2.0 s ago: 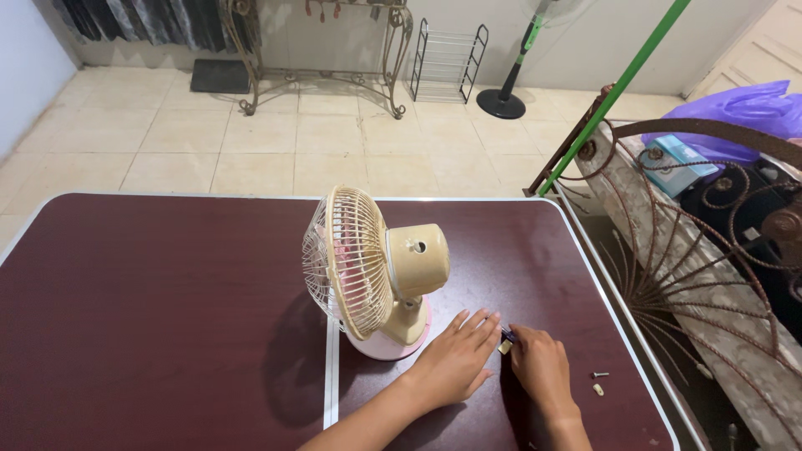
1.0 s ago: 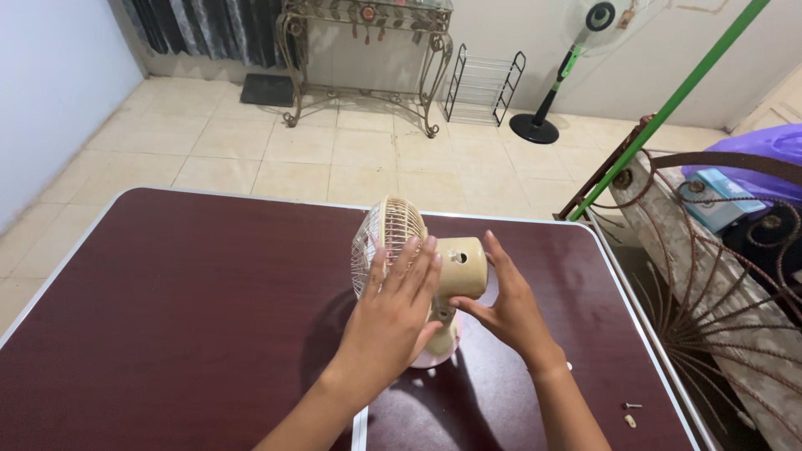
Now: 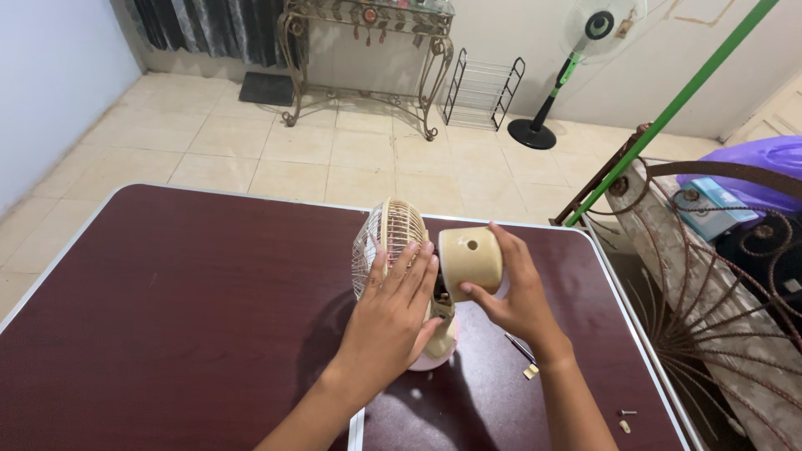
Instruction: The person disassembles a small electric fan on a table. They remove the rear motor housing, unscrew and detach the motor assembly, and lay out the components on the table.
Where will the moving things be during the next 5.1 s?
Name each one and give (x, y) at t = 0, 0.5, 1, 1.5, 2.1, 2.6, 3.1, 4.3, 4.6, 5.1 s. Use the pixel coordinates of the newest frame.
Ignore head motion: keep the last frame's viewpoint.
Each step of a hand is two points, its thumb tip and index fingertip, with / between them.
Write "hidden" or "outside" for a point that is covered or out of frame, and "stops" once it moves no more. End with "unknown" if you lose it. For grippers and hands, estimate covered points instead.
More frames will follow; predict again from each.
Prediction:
beige rear motor housing: (471, 262) (510, 269) (544, 291) (546, 312) (549, 314) (550, 313) (535, 318) stops
blue-handled screwdriver: (519, 348) (519, 348) (519, 348) (519, 348) (519, 348) (519, 348) (519, 348) (565, 350) (573, 335) (583, 275)
left hand: (441, 326)/(433, 260) (492, 376)/(497, 317) (509, 385)/(511, 331) (516, 399)/(519, 351) (511, 401)/(517, 352) (501, 403)/(510, 353) (494, 423)/(505, 373) (535, 416)/(543, 363) (531, 400)/(542, 343) (473, 328)/(466, 259)
right hand: (461, 286)/(492, 223) (495, 295)/(539, 238) (529, 312)/(568, 270) (536, 334)/(555, 292) (535, 339)/(549, 298) (524, 329)/(537, 292) (538, 364)/(544, 341) (567, 375)/(575, 366) (581, 354)/(586, 342) (588, 280)/(594, 256)

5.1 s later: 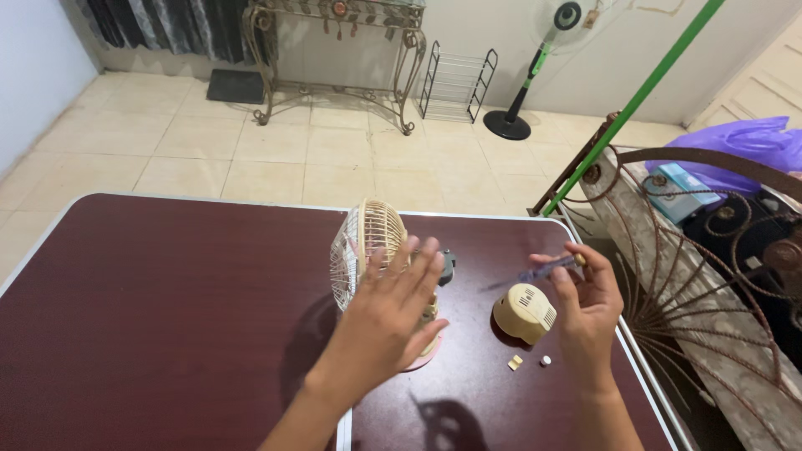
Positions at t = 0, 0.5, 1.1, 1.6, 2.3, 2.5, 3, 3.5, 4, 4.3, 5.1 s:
blue-handled screwdriver: (541, 271) (452, 235) (431, 236) (424, 234) (407, 226) (406, 231) (410, 232) (411, 230) (409, 229) (411, 230) (405, 226)
left hand: (447, 325)/(437, 257) (415, 317)/(399, 241) (413, 319)/(402, 243) (410, 316)/(402, 243) (411, 315)/(404, 246) (409, 315)/(404, 246) (412, 319)/(403, 252) (409, 315)/(383, 231) (409, 314)/(384, 229) (408, 313)/(387, 229) (402, 312)/(383, 226)
right hand: (558, 271)/(563, 246) (478, 233)/(481, 201) (458, 237)/(453, 202) (442, 232)/(445, 197) (418, 230)/(427, 202) (420, 233)/(422, 204) (420, 227)/(424, 199) (425, 228)/(426, 201) (422, 227)/(423, 202) (420, 226)/(427, 200) (422, 234)/(424, 207)

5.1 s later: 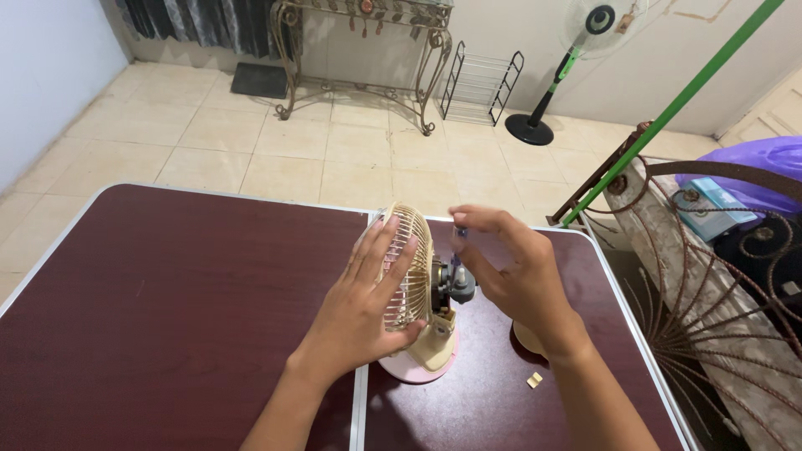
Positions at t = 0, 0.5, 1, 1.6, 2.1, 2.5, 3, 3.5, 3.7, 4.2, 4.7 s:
blue-handled screwdriver: (456, 251) (455, 252) (455, 251) (457, 253) (463, 257) (456, 257) (454, 256) (464, 254) (461, 258) (467, 261) (514, 258)
left hand: (430, 327)/(416, 238) (426, 325)/(411, 237) (426, 326)/(411, 237) (426, 326)/(411, 237) (425, 325)/(412, 238) (425, 323)/(410, 238) (425, 323)/(412, 241) (426, 324)/(413, 244) (425, 325)/(413, 244) (436, 311)/(443, 283) (441, 316)/(441, 270)
right hand: (457, 249)/(462, 221) (447, 255)/(459, 227) (446, 248)/(456, 226) (453, 246)/(465, 222) (465, 244)/(475, 220) (456, 250)/(468, 215) (454, 247)/(461, 223) (453, 251)/(470, 229) (460, 246)/(469, 223) (468, 255)/(473, 224) (500, 253)/(497, 235)

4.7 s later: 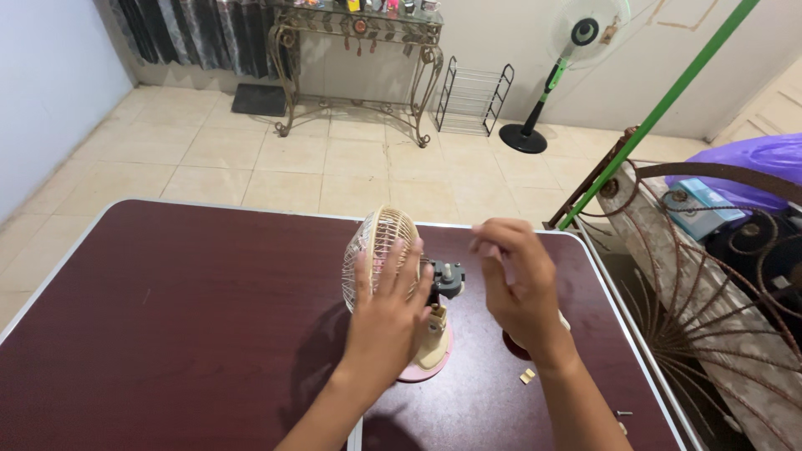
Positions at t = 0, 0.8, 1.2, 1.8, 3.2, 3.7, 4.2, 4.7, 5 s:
blue-handled screwdriver: (493, 252) (455, 288) (469, 286) (510, 328) (568, 387) (565, 329) (536, 266) (490, 237) (479, 234)
small dark screw: hidden hidden (440, 285) (494, 313) (514, 372) stops
left hand: (431, 312)/(430, 268) (426, 322)/(411, 256) (428, 324)/(415, 259) (487, 385)/(490, 323) (499, 416)/(505, 364) (506, 385)/(517, 337) (472, 341)/(476, 299) (437, 317)/(424, 266) (432, 319)/(422, 270)
right hand: (480, 248)/(475, 230) (440, 287)/(438, 278) (443, 283)/(448, 270) (500, 322)/(500, 312) (531, 374)/(533, 356) (550, 321)/(556, 301) (542, 250)/(555, 229) (503, 216)/(510, 193) (490, 213)/(498, 191)

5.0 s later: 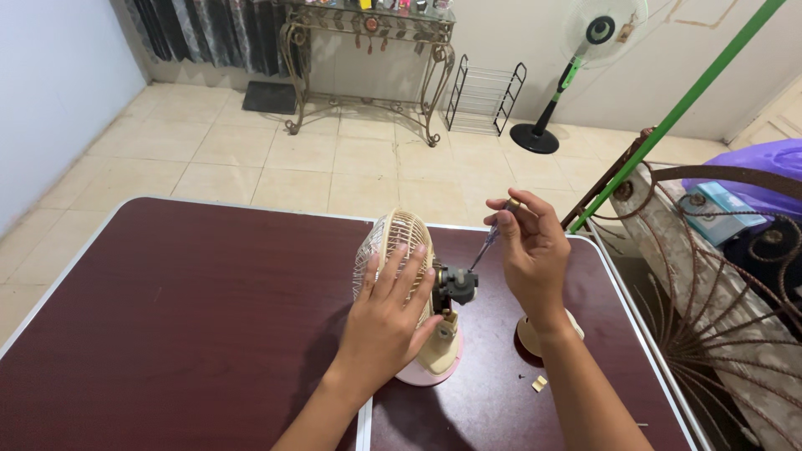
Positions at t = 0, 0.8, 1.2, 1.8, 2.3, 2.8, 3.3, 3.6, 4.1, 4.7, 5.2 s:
blue-handled screwdriver: (490, 237) (465, 230) (471, 236) (472, 236) (473, 236) (467, 236) (474, 234) stops
right hand: (503, 216)/(511, 193) (453, 215)/(465, 194) (462, 219)/(470, 198) (468, 217)/(474, 195) (473, 213)/(477, 197) (457, 218)/(465, 198) (462, 213)/(479, 198) (469, 209)/(476, 199) (481, 209)/(484, 200) (468, 211)/(479, 199) (462, 215)/(473, 201)

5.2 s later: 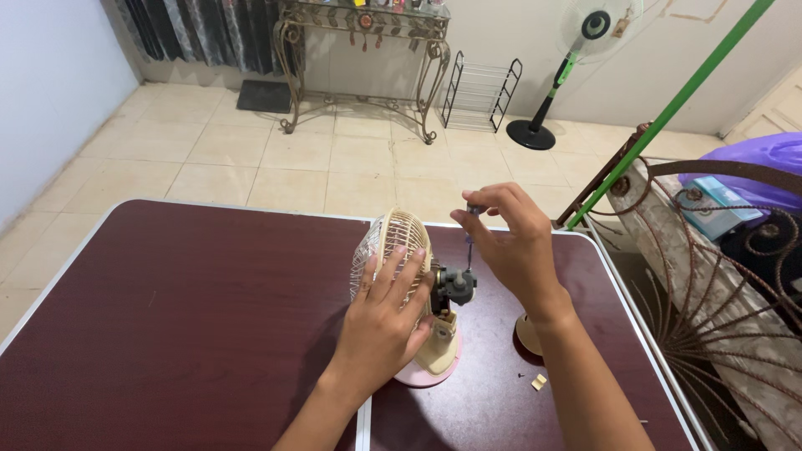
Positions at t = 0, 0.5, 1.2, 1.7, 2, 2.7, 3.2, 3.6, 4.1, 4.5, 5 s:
blue-handled screwdriver: (471, 237) (471, 236) (472, 235) (470, 234) (469, 235) (473, 232) (481, 233) (509, 233) (493, 261) stops
right hand: (459, 213)/(470, 199) (462, 209)/(477, 197) (466, 207)/(479, 194) (467, 212)/(476, 192) (462, 215)/(474, 199) (462, 213)/(479, 194) (479, 209)/(487, 186) (494, 226)/(486, 208) (463, 268)/(476, 259) (469, 267)/(470, 263) (469, 270)/(472, 265)

